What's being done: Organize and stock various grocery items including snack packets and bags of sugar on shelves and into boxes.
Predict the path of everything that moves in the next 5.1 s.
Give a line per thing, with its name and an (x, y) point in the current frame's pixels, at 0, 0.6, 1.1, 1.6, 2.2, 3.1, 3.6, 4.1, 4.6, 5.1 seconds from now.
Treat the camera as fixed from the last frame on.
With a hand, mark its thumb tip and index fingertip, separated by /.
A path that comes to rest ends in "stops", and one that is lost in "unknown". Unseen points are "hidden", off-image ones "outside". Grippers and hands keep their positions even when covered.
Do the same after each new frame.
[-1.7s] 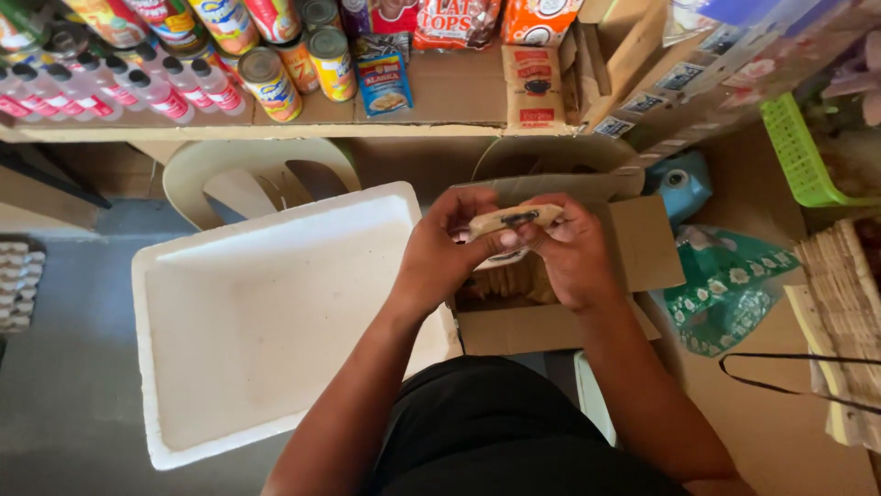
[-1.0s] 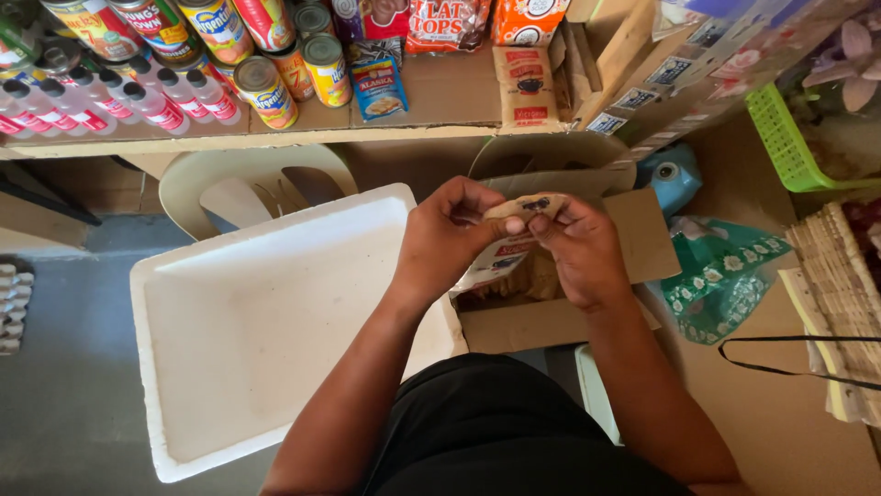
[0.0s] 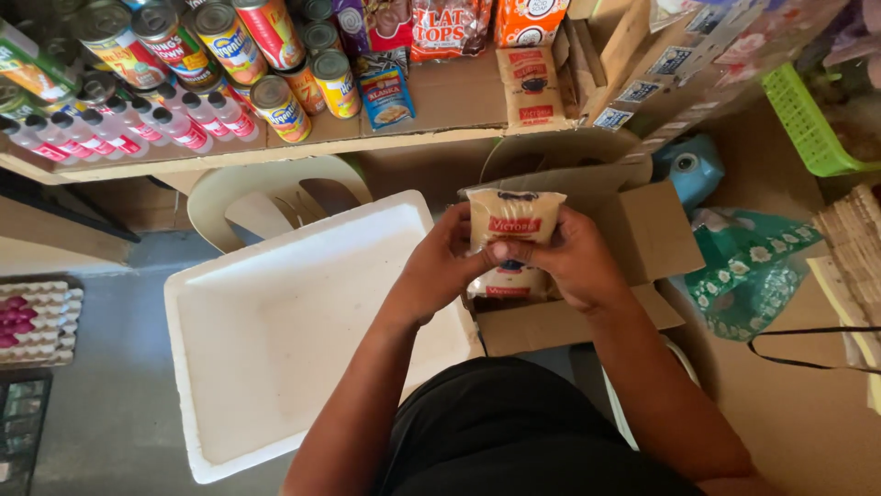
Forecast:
Victoria brown sugar bag: (511, 241) (493, 222) (503, 207) (499, 251) (499, 229) (517, 257) (516, 247) (513, 251) (521, 233) (516, 244)
left hand: (506, 252)/(490, 219) (487, 228)/(481, 204) (506, 253)/(501, 224) (487, 229)/(498, 260) (482, 251)/(483, 221) (514, 238)/(495, 193) (507, 249)/(498, 230) (508, 239)/(503, 225) (508, 267)/(496, 238) (500, 249)/(490, 225)
right hand: (506, 244)/(507, 214) (505, 262)/(503, 246) (515, 262)/(518, 225) (526, 244)/(523, 272) (520, 270)/(525, 257) (513, 263)/(514, 241) (523, 249)/(523, 222) (514, 249)/(522, 226) (554, 217)/(557, 205) (528, 259)/(529, 231)

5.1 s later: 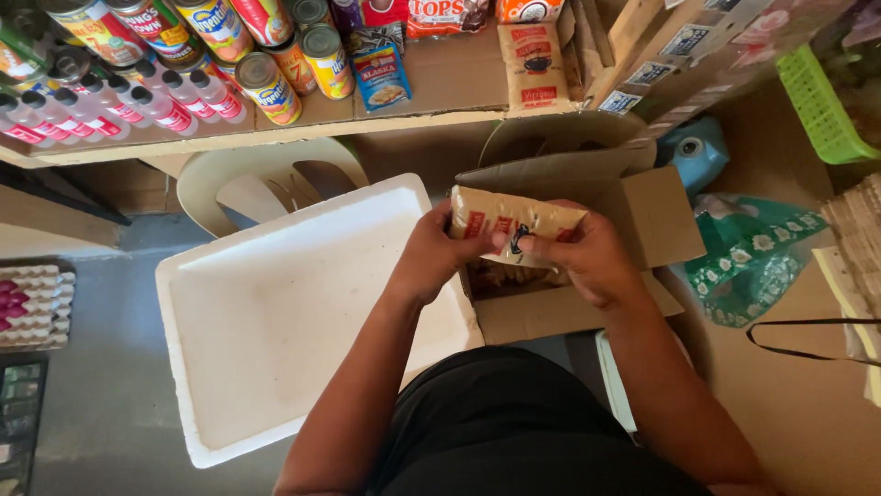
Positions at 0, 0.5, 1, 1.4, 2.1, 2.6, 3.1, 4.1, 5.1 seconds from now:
Victoria brown sugar bag: (515, 229) (513, 245) (502, 245) (516, 235) (508, 218) (474, 66) (474, 31) (478, 42) (488, 67)
left hand: (499, 235)/(488, 209) (504, 253)/(495, 226) (500, 230)/(483, 214) (509, 233)/(495, 204) (503, 222)/(492, 201) (472, 97)/(446, 56) (482, 102)/(474, 52) (506, 123)/(487, 39) (493, 275)/(490, 263)
right hand: (527, 244)/(528, 215) (536, 247)/(529, 216) (516, 252)/(512, 222) (520, 222)/(520, 203) (515, 221)/(514, 198) (490, 82)/(491, 60) (505, 95)/(510, 51) (525, 113)/(524, 64) (501, 269)/(500, 264)

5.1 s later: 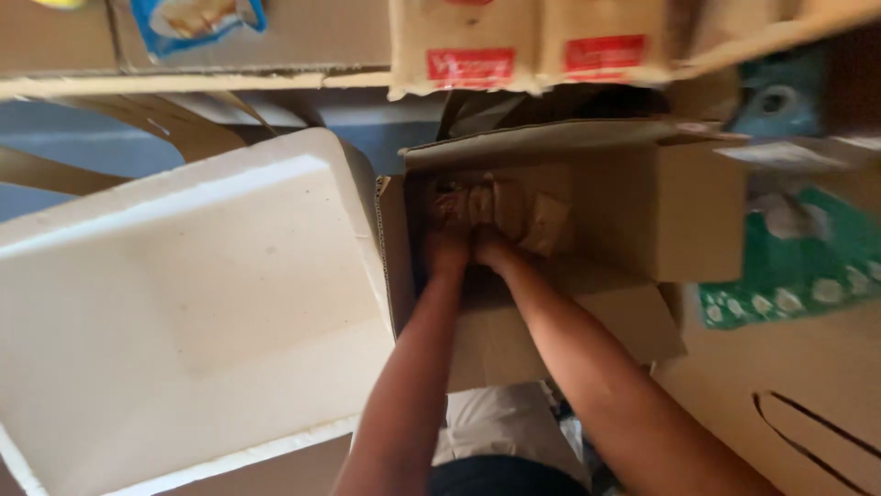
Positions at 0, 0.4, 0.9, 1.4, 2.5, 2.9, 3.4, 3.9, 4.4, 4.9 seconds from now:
Victoria brown sugar bag: hidden hidden (498, 280) (436, 393) (479, 438) (481, 464) (455, 457) (448, 455) (466, 407) (481, 407)
left hand: (461, 231)/(459, 214) (469, 228)/(464, 231) (485, 297)/(483, 260) (441, 438)/(427, 347) (424, 479)/(419, 391) outside/(415, 403) (396, 493)/(409, 412) (320, 467)/(356, 400) (374, 375)/(399, 323) (432, 411)/(456, 335)
right hand: (469, 242)/(469, 232) (464, 235)/(464, 223) (520, 324)/(516, 282) (461, 418)/(460, 356) (588, 486)/(634, 416) (591, 476)/(613, 420) (532, 472)/(539, 419) (555, 450)/(549, 393) (533, 466)/(556, 376) (519, 424)/(530, 371)

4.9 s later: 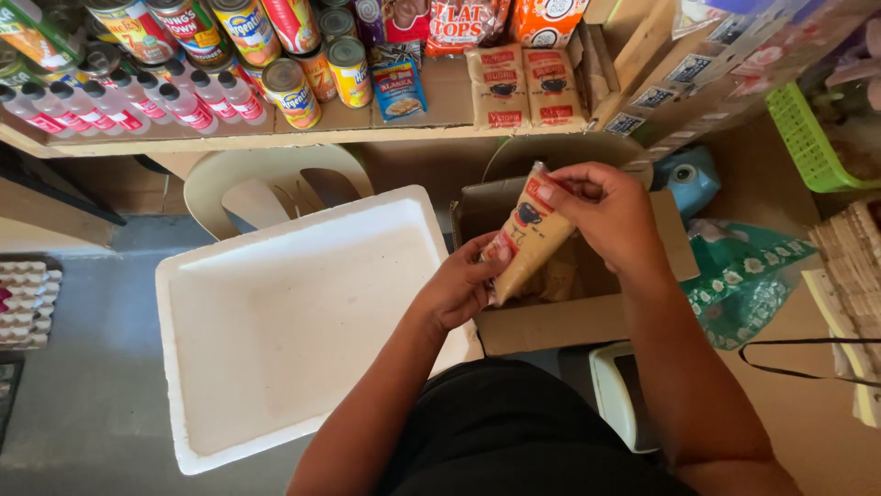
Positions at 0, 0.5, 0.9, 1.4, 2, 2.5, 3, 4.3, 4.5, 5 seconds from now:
Victoria brown sugar bag: (529, 234) (492, 229) (484, 215) (511, 238) (511, 249) (511, 245) (502, 248) (462, 123) (448, 78) (443, 48)
left hand: (503, 249)/(508, 235) (461, 226)/(450, 222) (485, 220)/(478, 196) (504, 230)/(495, 210) (519, 256)/(504, 229) (500, 229)/(503, 218) (490, 214)/(502, 217) (449, 142)/(442, 124) (434, 103)/(420, 85) (461, 125)/(431, 69)
right hand: (547, 192)/(548, 178) (530, 233)/(526, 219) (514, 258)/(522, 228) (521, 239)/(518, 223) (528, 222)/(512, 215) (534, 213)/(524, 209) (521, 210)/(511, 203) (473, 137)/(470, 118) (452, 94)/(449, 76) (470, 88)/(474, 53)

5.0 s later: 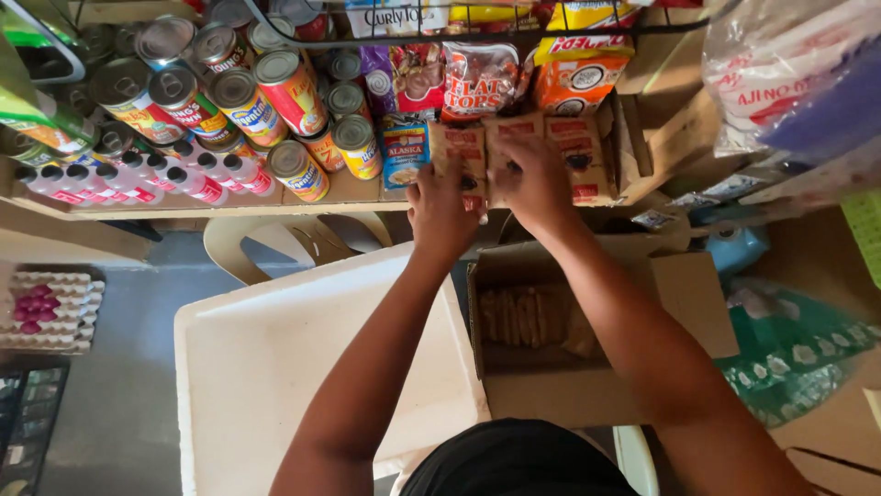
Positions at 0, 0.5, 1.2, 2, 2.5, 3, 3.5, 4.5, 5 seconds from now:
Victoria brown sugar bag: (460, 163) (464, 145) (462, 143) (466, 211) stops
brown sugar bag marked 22: hidden hidden hidden hidden hidden (571, 330) (570, 332) (589, 365) (541, 347)
left hand: (481, 207)/(453, 150) (471, 200)/(458, 133) (504, 177)/(494, 137) (516, 214)/(513, 172) (543, 320)/(536, 318) (570, 335)/(561, 323) (559, 331)/(542, 332) (588, 393)/(592, 359) (542, 356)/(525, 319)
right hand: (493, 172)/(498, 138) (516, 200)/(513, 162) (517, 194)/(535, 144) (548, 217)/(551, 179) (576, 309)/(578, 310) (571, 326)/(573, 317) (577, 338)/(584, 322) (553, 391)/(563, 337) (553, 356)/(548, 333)

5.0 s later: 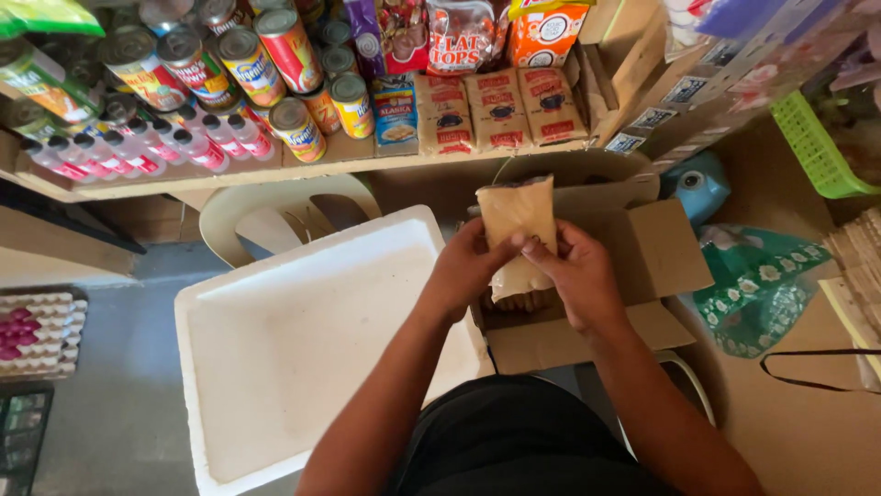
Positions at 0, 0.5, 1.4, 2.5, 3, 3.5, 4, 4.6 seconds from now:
brown sugar bag marked 22: (519, 237) (517, 249) (506, 257) (498, 250) (509, 237) (506, 263) (509, 271) (527, 242)
left hand: (519, 237)/(504, 220) (518, 243)/(508, 225) (498, 228)/(498, 220) (493, 237)/(504, 247) (506, 268)/(501, 228) (504, 255)/(508, 272) (510, 280)/(506, 270) (512, 251)/(504, 237)
right hand: (529, 240)/(525, 228) (536, 238)/(530, 217) (524, 242)/(525, 223) (531, 247)/(518, 231) (525, 265)/(507, 258) (527, 248)/(519, 267) (531, 257)/(506, 260) (521, 258)/(532, 231)

